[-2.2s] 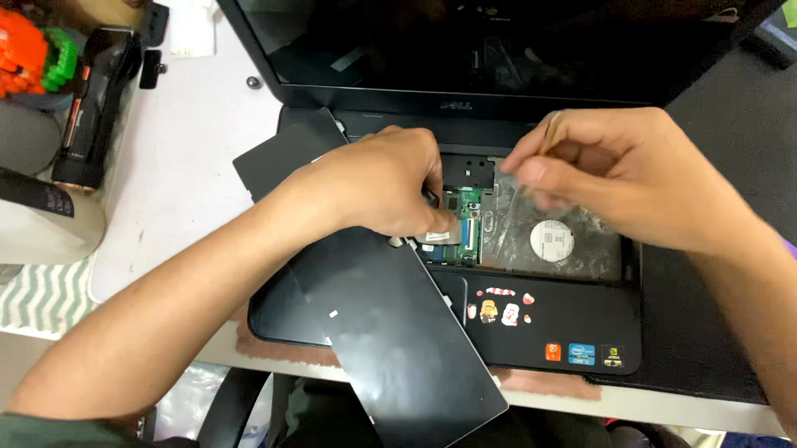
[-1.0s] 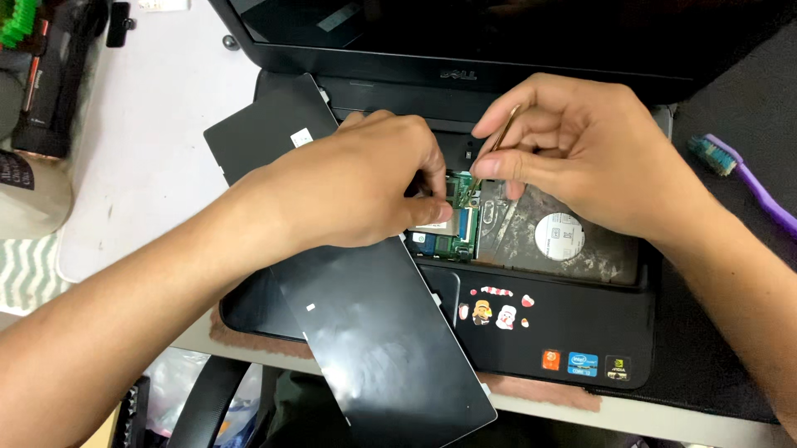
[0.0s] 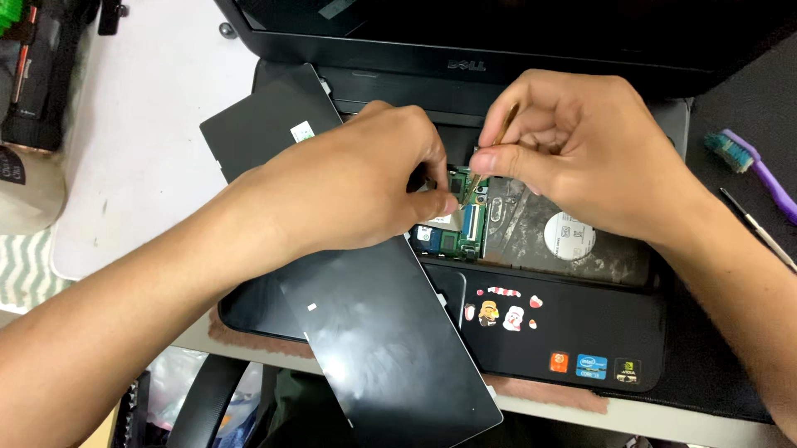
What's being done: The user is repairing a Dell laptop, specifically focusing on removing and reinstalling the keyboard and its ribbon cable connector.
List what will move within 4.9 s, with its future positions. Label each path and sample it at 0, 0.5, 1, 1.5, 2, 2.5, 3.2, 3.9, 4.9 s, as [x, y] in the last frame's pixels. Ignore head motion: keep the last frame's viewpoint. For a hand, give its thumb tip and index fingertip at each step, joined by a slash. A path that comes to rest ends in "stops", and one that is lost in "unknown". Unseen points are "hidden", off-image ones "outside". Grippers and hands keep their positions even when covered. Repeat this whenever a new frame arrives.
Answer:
right hand: [470, 166]/[487, 153] [473, 165]/[491, 152] [470, 168]/[490, 159] [468, 169]/[488, 155] [467, 168]/[489, 156] [470, 173]/[490, 159] [469, 167]/[486, 154] [465, 166]/[479, 149] [459, 168]/[461, 144]

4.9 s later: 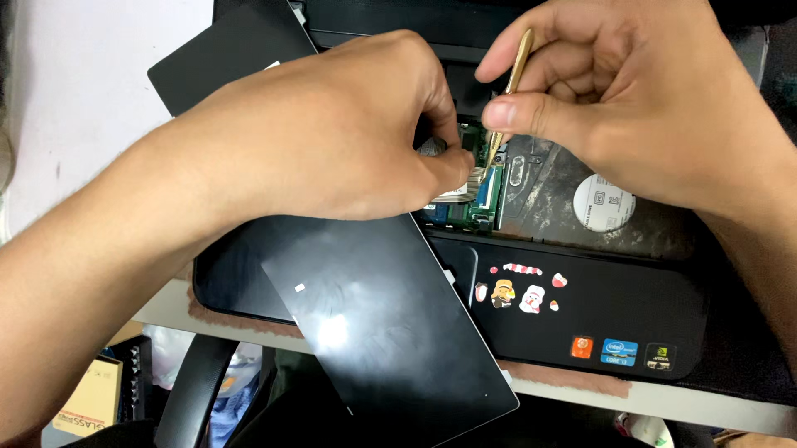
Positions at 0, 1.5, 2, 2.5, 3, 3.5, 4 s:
gold metal tweezers: [507, 102] [514, 95] [522, 100] [528, 88] [525, 94] [526, 96] [528, 104]
left hand: [466, 169]/[445, 170] [469, 168]/[443, 181] [466, 170]/[445, 188] [465, 167]/[448, 186] [470, 168]/[450, 182] [461, 168]/[448, 176] [464, 169]/[447, 168]
right hand: [479, 117]/[484, 85] [490, 114]/[494, 71] [493, 115]/[509, 90] [501, 100]/[517, 74] [495, 107]/[518, 86] [495, 111]/[517, 90] [495, 114]/[522, 98]

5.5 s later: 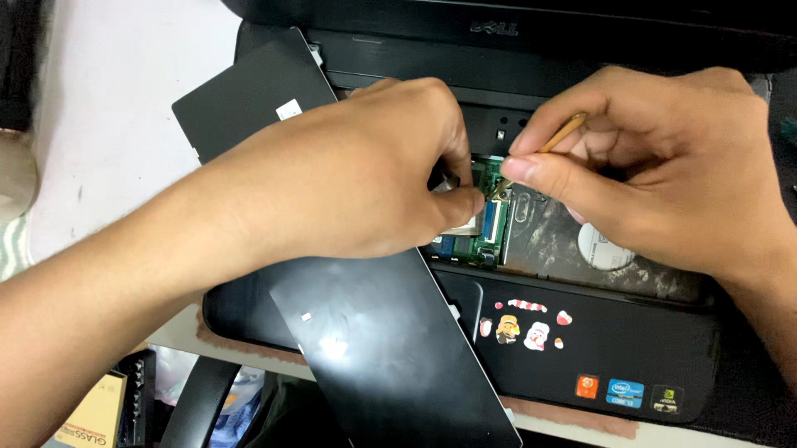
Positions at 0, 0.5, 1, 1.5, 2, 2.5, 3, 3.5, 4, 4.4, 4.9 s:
gold metal tweezers: [538, 153] [540, 148] [537, 163] [549, 126] [529, 138] [529, 137] [521, 144] [523, 141] [522, 143] [512, 144] [503, 143]
left hand: [478, 203]/[455, 209] [482, 195]/[460, 209] [477, 200]/[453, 213] [472, 207]/[458, 231] [477, 210]/[464, 225] [477, 201]/[463, 226] [475, 195]/[455, 231] [475, 202]/[459, 231] [473, 205]/[459, 229] [469, 201]/[462, 234] [477, 202]/[471, 230]
right hand: [502, 163]/[528, 150] [510, 161]/[528, 145] [515, 168]/[525, 152] [527, 141]/[519, 104] [508, 156]/[504, 114] [503, 152]/[518, 134] [496, 158]/[508, 141] [499, 154]/[503, 131] [498, 163]/[494, 130] [494, 165]/[486, 135] [484, 160]/[482, 137]

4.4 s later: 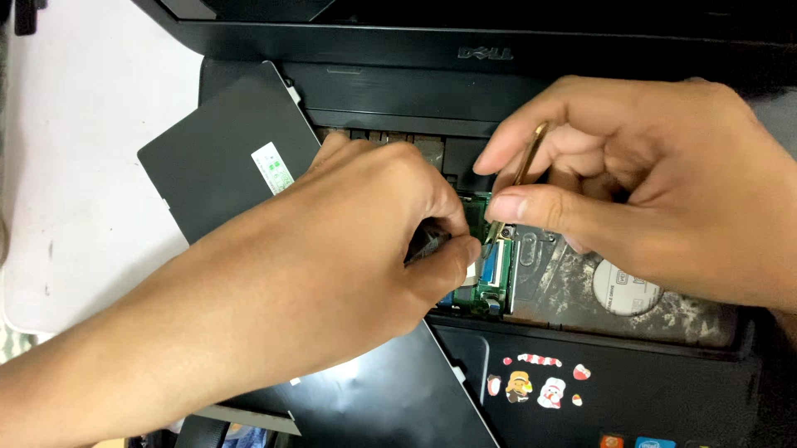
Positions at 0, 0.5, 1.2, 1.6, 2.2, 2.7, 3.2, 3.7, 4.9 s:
gold metal tweezers: [516, 183] [505, 182] [487, 191] [482, 192] [491, 186] [487, 187] stops
left hand: [470, 250]/[464, 284] [478, 253]/[474, 278] [475, 251]/[456, 311] [476, 258]/[471, 272] [481, 250]/[477, 276] [482, 248]/[479, 277] [482, 252]/[476, 274] [476, 250]/[467, 285] [476, 251]/[458, 299]
right hand: [496, 207]/[485, 172] [484, 201]/[481, 175] [477, 205]/[456, 184] [467, 210]/[457, 195] [473, 208]/[467, 190] [467, 209]/[479, 199] [470, 215]/[479, 210] [469, 213]/[477, 205] [467, 218]/[482, 215]

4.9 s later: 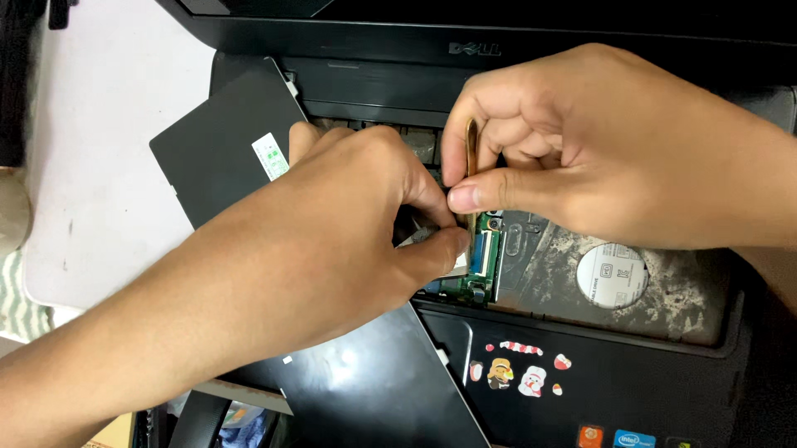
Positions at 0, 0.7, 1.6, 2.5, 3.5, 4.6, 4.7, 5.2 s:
left hand: [460, 238]/[441, 284] [462, 240]/[448, 280] [464, 240]/[464, 269] [468, 247]/[463, 253] [469, 245]/[458, 261] [469, 246]/[464, 258] [468, 246]/[468, 256] [471, 244]/[457, 254]

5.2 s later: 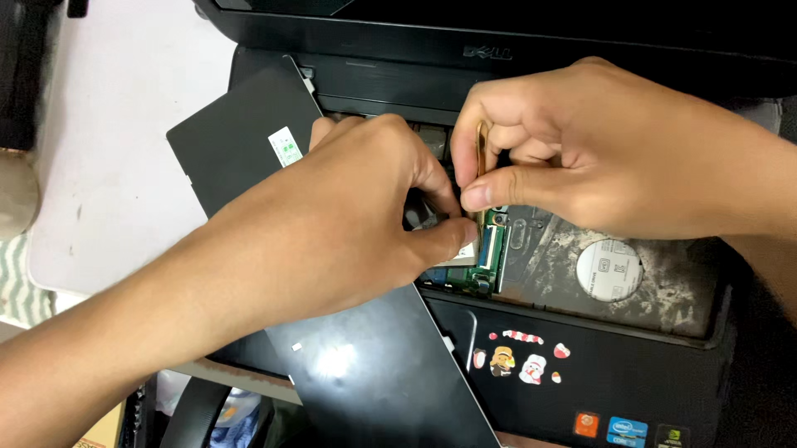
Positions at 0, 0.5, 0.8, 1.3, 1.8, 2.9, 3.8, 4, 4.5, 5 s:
gold metal tweezers: [481, 177] [484, 170] [484, 168] [481, 178] [478, 178] [478, 177] [527, 324] [538, 357] [482, 337] [476, 320]
left hand: [474, 235]/[459, 246] [473, 234]/[459, 244] [468, 235]/[464, 244] [469, 235]/[464, 245] [472, 232]/[465, 246] [474, 233]/[473, 250] [465, 233]/[437, 247] [459, 222]/[440, 253] [465, 214]/[446, 238] [466, 212]/[448, 254]
right hand: [465, 201]/[479, 202] [465, 190]/[481, 190] [467, 186]/[479, 187] [463, 200]/[478, 200] [463, 199]/[477, 196] [459, 201]/[478, 202] [592, 264]/[597, 248] [513, 370]/[492, 356] [455, 337]/[471, 334] [461, 306]/[471, 329]

